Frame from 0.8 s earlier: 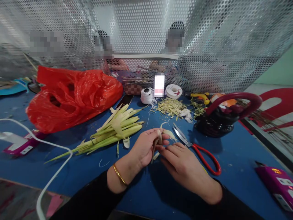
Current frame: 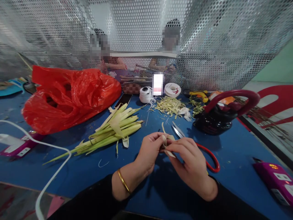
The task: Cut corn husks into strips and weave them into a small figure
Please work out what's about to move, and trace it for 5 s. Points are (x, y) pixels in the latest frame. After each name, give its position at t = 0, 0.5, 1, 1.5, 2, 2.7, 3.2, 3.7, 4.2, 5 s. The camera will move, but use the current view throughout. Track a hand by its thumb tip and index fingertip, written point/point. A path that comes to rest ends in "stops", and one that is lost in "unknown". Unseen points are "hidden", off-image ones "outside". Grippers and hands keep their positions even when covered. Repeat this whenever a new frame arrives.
partly woven corn husk strips: (164, 142) (172, 142) (174, 141) (168, 139) (175, 143) (175, 141) (168, 136) (170, 137) stops
left hand: (171, 136)/(170, 137) (176, 138)/(175, 143) (177, 139)/(178, 143) (170, 136)/(171, 141) (180, 143)/(178, 150) (183, 147)/(179, 146) (172, 135)/(171, 136) (175, 139)/(174, 141) (176, 140)/(175, 140) (177, 141)/(176, 142)
right hand: (170, 150)/(167, 152) (179, 136)/(180, 144) (173, 135)/(176, 143) (184, 138)/(174, 136) (177, 138)/(176, 144) (177, 137)/(180, 145) (177, 141)/(170, 139) (180, 137)/(176, 132) (181, 136)/(182, 143) (177, 139)/(180, 147)

